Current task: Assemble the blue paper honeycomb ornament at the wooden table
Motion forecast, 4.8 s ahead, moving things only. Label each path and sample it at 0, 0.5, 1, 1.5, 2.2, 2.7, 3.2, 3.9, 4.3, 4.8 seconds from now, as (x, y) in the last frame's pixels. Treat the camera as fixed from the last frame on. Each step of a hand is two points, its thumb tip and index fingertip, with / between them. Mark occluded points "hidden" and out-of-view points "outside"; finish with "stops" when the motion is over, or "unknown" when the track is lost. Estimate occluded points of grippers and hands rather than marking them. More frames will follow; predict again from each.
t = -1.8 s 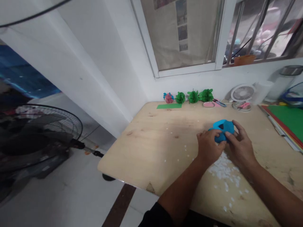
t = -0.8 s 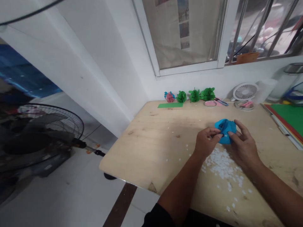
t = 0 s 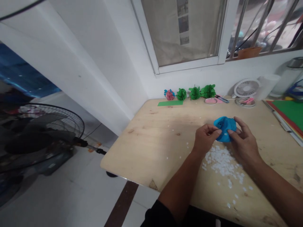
left hand: (224, 130)/(218, 131) (222, 127)/(217, 131) (219, 134)/(217, 126) (224, 135)/(222, 132) (224, 135)/(222, 132) (216, 130)/(218, 126) (227, 135)/(226, 135) (226, 136)/(226, 137) (228, 134)/(227, 136) (227, 135)/(227, 134)

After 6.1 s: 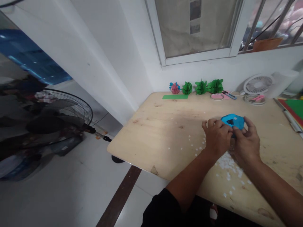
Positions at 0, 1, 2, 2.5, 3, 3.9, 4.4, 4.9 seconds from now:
left hand: (232, 131)/(231, 133) (232, 137)/(226, 139) (225, 121)/(227, 125) (224, 121)/(226, 123) (222, 121)/(224, 125) (229, 131)/(233, 131) (235, 135)/(230, 130) (232, 132)/(230, 127)
right hand: (229, 126)/(241, 118) (231, 126)/(242, 117) (225, 128)/(231, 117) unknown

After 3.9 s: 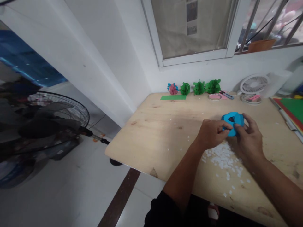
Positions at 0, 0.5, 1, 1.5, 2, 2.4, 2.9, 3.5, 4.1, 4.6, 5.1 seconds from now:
blue paper honeycomb ornament: (232, 123) (231, 122) (230, 122) (229, 122) (230, 122) (230, 123) (228, 124) (227, 126) (224, 129) (222, 130) (222, 129)
left hand: (227, 131)/(232, 130) (233, 134)/(228, 129) (231, 132)/(228, 127) (231, 133)/(228, 125) (231, 133)/(230, 127) (231, 132)/(228, 126) (218, 125)/(219, 116) (218, 123)/(220, 121) (219, 120)/(220, 124) (218, 121)/(218, 122) (217, 119)/(218, 121)
right hand: (231, 124)/(240, 115) (230, 123)/(240, 114) (229, 123)/(239, 114) (229, 124)/(239, 114) (229, 124)/(239, 115) (230, 123)/(239, 115) (228, 125)/(237, 114) (226, 127)/(233, 115) (222, 131)/(225, 118) stops

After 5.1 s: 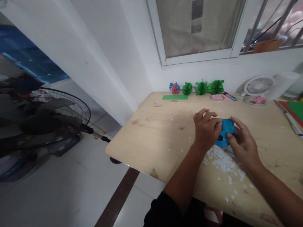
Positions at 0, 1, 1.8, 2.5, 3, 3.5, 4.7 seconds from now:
blue paper honeycomb ornament: (225, 132) (238, 122) (235, 124) (236, 124) (238, 123) (241, 124) (237, 124)
left hand: (220, 121)/(221, 123) (235, 133)/(236, 131) (233, 132)/(231, 133) (234, 131)/(231, 132) (235, 134)/(232, 134) (238, 137)/(234, 140) (235, 136)/(231, 133)
right hand: (224, 134)/(229, 119) (236, 126)/(249, 114) (233, 128)/(245, 116) (235, 127)/(247, 116) (239, 127)/(249, 116) (244, 127)/(253, 116) (238, 125)/(250, 116)

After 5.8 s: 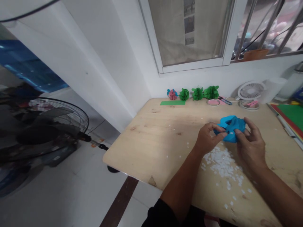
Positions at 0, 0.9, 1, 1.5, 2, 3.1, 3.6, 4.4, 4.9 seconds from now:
blue paper honeycomb ornament: (232, 129) (229, 129) (230, 130) (226, 130) (225, 131) (227, 132) (226, 133) (228, 133) (231, 130)
left hand: (228, 134)/(222, 134) (222, 131)/(223, 131) (220, 131)/(223, 132) (226, 131)/(221, 126) (224, 130)/(222, 129) (223, 136)/(224, 133) (219, 131)/(221, 130) (214, 132)/(220, 122) (230, 136)/(228, 135)
right hand: (231, 130)/(242, 120) (229, 131)/(240, 120) (229, 131)/(240, 120) (223, 135)/(237, 121) (223, 137)/(235, 121) (225, 134)/(233, 121) (228, 132)/(234, 121) (231, 131)/(236, 121) (232, 130)/(239, 121)

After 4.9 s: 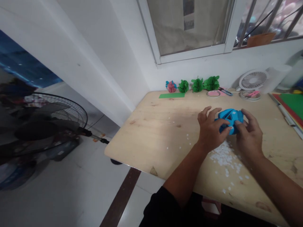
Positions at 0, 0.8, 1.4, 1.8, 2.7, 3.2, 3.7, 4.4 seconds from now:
blue paper honeycomb ornament: (231, 121) (231, 120) (232, 121) (230, 121) (229, 122) (232, 121) (229, 122) (224, 126)
left hand: (229, 127)/(228, 126) (231, 127)/(230, 128) (230, 127)/(230, 129) (230, 127)/(228, 129) (229, 127)/(228, 128) (232, 130)/(229, 129) (224, 125)/(224, 124) (218, 119)/(219, 121)
right hand: (233, 121)/(240, 111) (232, 121)/(240, 112) (232, 122)/(240, 113) (231, 122)/(239, 113) (229, 123)/(238, 114) (233, 122)/(241, 113) (230, 123)/(238, 113) (224, 127)/(226, 114)

